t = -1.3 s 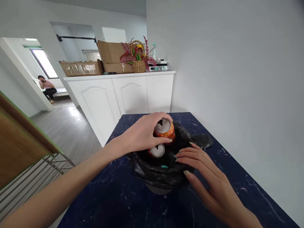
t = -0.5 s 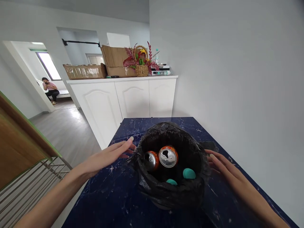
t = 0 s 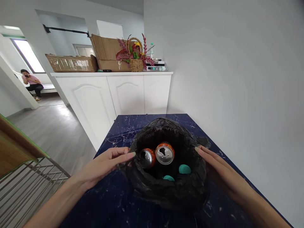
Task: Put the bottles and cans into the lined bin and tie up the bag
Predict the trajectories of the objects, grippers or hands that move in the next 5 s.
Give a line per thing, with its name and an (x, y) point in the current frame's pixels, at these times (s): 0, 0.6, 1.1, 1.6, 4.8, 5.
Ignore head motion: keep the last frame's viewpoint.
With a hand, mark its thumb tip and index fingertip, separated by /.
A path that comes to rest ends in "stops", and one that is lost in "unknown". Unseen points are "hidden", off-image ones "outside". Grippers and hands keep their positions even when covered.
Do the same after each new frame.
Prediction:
black trash bag with cans and bottles: (167, 166) (165, 172) (178, 171) (175, 154) hidden hidden
left hand: (136, 156)/(122, 166) (129, 139)/(125, 141) (125, 123)/(115, 119) (129, 101)/(119, 94) unknown
right hand: (196, 147)/(195, 157) (200, 144)/(200, 148) (226, 121)/(239, 114) (230, 107)/(241, 100) unknown

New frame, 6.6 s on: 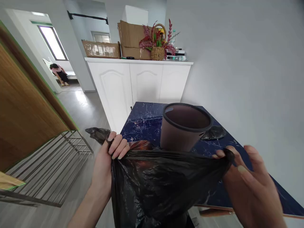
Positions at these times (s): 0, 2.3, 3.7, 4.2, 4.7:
black trash bag with cans and bottles: (157, 187) (125, 193) (138, 175) (135, 162) (139, 162)
left hand: (114, 134)/(109, 143) (128, 186)/(119, 154) (137, 159)/(138, 166) (133, 136)/(140, 141) (119, 146)/(122, 145)
right hand: (237, 166)/(245, 150) (119, 148)/(109, 158) (149, 149)/(143, 148) (148, 150)/(143, 152) (167, 171)/(167, 171)

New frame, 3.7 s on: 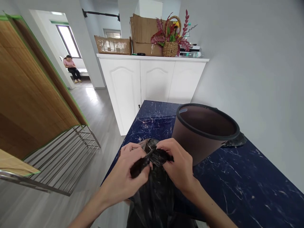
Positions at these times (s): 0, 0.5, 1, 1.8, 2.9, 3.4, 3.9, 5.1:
black trash bag with cans and bottles: (153, 187) (149, 174) (150, 170) (276, 226) (274, 160) (283, 169) stops
empty black bin liner: (237, 141) (237, 141) (237, 141) (237, 141) (237, 141) (235, 134) (268, 143) (195, 173)
left hand: (149, 163)/(150, 172) (145, 137)/(152, 143) (128, 146)/(130, 144) (128, 147)/(133, 147) (151, 153)/(151, 152) (151, 153)/(151, 154) (151, 154)/(151, 155) (178, 150)/(176, 144)
right hand: (161, 153)/(155, 152) (161, 154)/(156, 157) (181, 179)/(181, 180) outside (264, 148)/(267, 143) (205, 136)/(205, 130) (301, 146)/(302, 140) (227, 186)/(219, 155)

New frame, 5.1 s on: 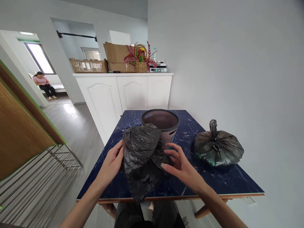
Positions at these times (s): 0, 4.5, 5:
empty black bin liner: (143, 158) (157, 125) (155, 112)
left hand: (131, 145)/(135, 143) (109, 91)/(120, 100) (125, 70)/(131, 84)
right hand: (165, 163)/(167, 146) (159, 139)/(155, 130) unknown

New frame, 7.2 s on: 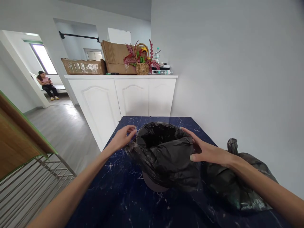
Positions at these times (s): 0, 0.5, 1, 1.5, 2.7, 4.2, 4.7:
black trash bag with cans and bottles: (240, 182) (240, 182) (240, 182) (240, 182) (240, 182) (238, 178) (196, 180)
empty black bin liner: (164, 155) (162, 154) (157, 159) (182, 133) (204, 126) stops
mauve plastic waste bin: (158, 175) (161, 172) (155, 177) (180, 143) (199, 135) stops
left hand: (137, 126)/(137, 124) (145, 177)/(139, 142) (128, 173)/(128, 161) (128, 178)/(130, 169) (121, 205)/(125, 186) (120, 208)/(124, 188) (126, 208)/(131, 192)
right hand: (188, 156)/(181, 128) (175, 180)/(172, 152) (181, 172)/(174, 151) (186, 137)/(190, 135) (186, 204)/(183, 185) (241, 174)/(238, 167) (181, 184)/(179, 182)

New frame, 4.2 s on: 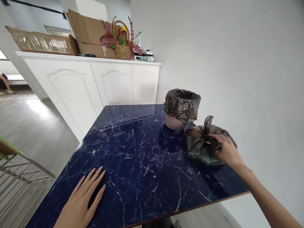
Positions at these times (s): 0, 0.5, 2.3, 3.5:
black trash bag with cans and bottles: (208, 145) (175, 149) (135, 175) (136, 170)
left hand: (103, 191)/(106, 171) (110, 188)/(115, 174) unknown
right hand: (210, 141)/(209, 137) (162, 155)/(161, 154) (173, 178)/(174, 180) (149, 157)/(144, 149)

